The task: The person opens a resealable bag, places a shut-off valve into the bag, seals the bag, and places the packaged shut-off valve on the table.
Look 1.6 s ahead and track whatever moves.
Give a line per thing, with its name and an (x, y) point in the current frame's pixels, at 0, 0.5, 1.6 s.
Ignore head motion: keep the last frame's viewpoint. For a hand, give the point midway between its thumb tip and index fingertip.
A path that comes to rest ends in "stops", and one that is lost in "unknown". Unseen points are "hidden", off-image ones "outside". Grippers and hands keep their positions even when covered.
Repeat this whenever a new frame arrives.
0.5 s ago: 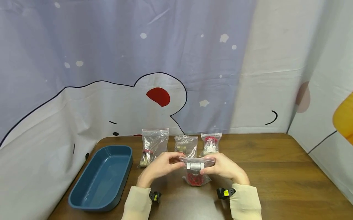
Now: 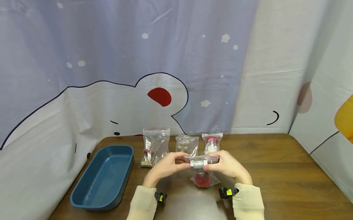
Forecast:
clear resealable bag with silver shut-off valve with red handwheel: (202, 170) (223, 156) (245, 148)
left hand: (191, 160) (210, 147) (236, 145)
right hand: (203, 165) (223, 148) (244, 140)

